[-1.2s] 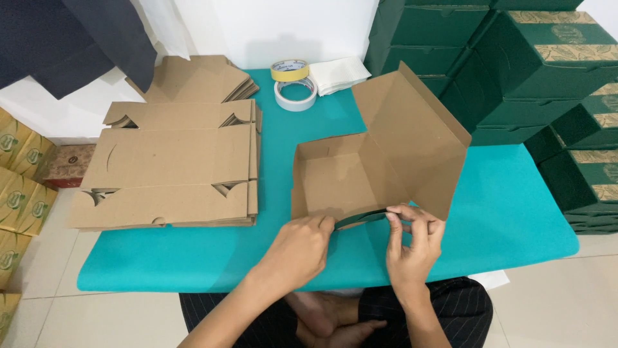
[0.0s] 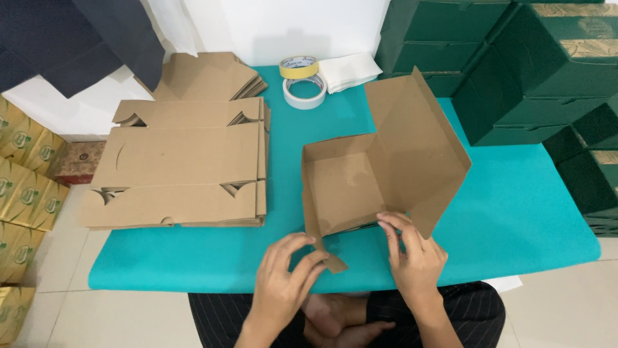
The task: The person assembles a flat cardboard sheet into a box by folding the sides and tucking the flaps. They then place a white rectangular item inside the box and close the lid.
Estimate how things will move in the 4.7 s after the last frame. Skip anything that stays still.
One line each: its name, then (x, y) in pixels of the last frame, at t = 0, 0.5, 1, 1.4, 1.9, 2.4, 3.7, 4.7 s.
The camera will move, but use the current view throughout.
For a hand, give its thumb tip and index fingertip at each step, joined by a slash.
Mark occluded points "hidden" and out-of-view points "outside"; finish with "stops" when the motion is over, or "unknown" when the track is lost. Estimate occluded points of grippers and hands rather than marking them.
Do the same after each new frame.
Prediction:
brown cardboard box with lid: (377, 176) (380, 180) (377, 180) (376, 182) (380, 180) (369, 175) (339, 197) (341, 192)
left hand: (325, 264)/(324, 254) (327, 232)/(320, 231) (328, 233)/(324, 234) (329, 229)/(342, 216) (333, 234)/(350, 219) (342, 251)/(346, 222) (298, 238)/(278, 201) unknown
right hand: (388, 221)/(383, 219) (384, 230)/(372, 226) (378, 233)/(366, 228) (373, 235)/(365, 232) (374, 233)/(367, 230) (370, 236)/(371, 230) (405, 166)/(406, 146) (342, 75)/(340, 64)

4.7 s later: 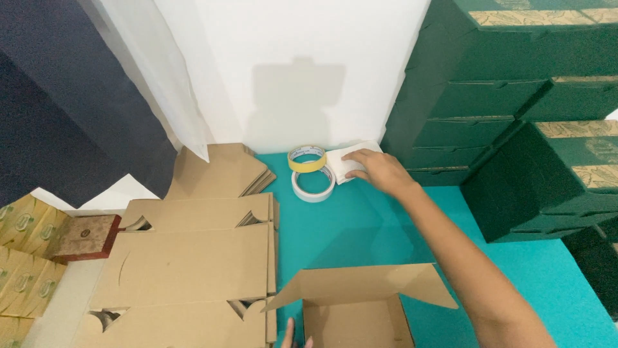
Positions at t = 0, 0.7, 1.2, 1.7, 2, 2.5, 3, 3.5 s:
white folded napkin: (350, 160) (347, 161) (349, 161) (349, 157) (346, 155) (502, 322) (349, 334) (346, 343)
right hand: (348, 173)/(346, 159) (348, 170)/(344, 161) (362, 168)/(356, 161) (354, 163)/(352, 145) (361, 163)/(357, 143) outside outside/(333, 347) outside

